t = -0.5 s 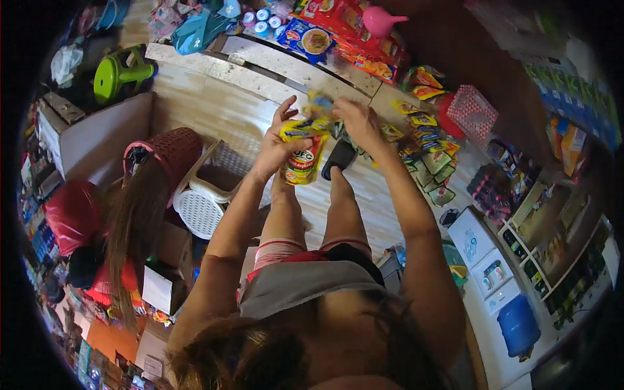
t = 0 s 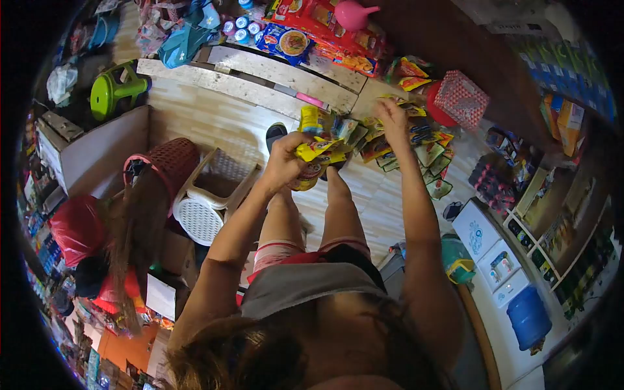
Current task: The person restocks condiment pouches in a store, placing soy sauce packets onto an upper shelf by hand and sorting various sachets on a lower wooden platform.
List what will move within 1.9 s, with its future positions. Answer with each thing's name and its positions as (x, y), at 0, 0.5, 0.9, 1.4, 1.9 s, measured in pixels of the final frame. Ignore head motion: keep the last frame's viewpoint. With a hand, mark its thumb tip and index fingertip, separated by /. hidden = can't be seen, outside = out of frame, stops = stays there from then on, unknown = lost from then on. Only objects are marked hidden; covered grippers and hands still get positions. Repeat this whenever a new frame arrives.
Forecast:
bunch of yellow condiment pouches: (314, 153) (290, 182) (316, 192) (318, 196) (332, 189)
small yellow sachet: hidden (389, 101) (347, 124) (314, 162) (329, 157)
left hand: (310, 159)/(312, 145) (287, 187)/(287, 167) (311, 195)/(320, 181) (305, 207)/(318, 192) (314, 195)/(328, 170)
right hand: (373, 111)/(372, 102) (401, 106)/(394, 96) (366, 136)/(358, 129) (330, 174)/(327, 176) (388, 125)/(385, 121)

